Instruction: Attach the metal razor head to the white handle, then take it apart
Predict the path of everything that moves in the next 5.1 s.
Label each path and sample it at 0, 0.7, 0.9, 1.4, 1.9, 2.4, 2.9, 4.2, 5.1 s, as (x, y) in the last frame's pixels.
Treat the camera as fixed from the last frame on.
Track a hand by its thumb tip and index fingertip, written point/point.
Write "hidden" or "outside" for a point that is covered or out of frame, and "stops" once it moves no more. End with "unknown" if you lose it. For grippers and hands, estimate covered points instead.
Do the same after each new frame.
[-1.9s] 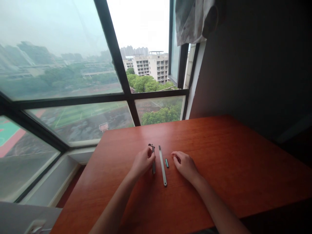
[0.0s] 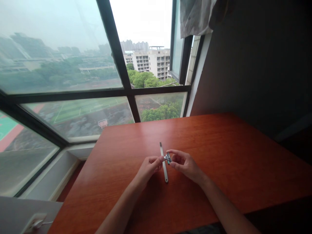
metal razor handle: (161, 160) (159, 157) (157, 156) (156, 155) stops
white toothbrush: (164, 163) (164, 163) (164, 163) (164, 163) (164, 163) (163, 161) (168, 154) (175, 151) (175, 151)
razor cartridge with green strip: (169, 157) (170, 154) (183, 153) (208, 153) stops
left hand: (164, 156)/(160, 169) (159, 154)/(159, 166) (156, 152)/(159, 163) (158, 153)/(160, 161) (157, 152)/(160, 160) (157, 153)/(159, 160) (157, 154)/(159, 158) (157, 154)/(160, 150) (157, 153)/(159, 153)
right hand: (171, 165)/(167, 153) (171, 161)/(168, 150) (185, 158)/(181, 149) (212, 155)/(206, 152) (206, 153)/(201, 145) (163, 169)/(162, 164) (169, 160)/(165, 155) (178, 153)/(174, 156) (178, 153)/(173, 152)

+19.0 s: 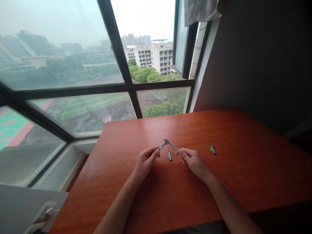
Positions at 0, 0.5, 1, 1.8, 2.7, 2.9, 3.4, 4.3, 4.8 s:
right hand: (180, 150)/(176, 157) (179, 150)/(176, 157) (180, 151)/(176, 157) (181, 150)/(175, 152) stops

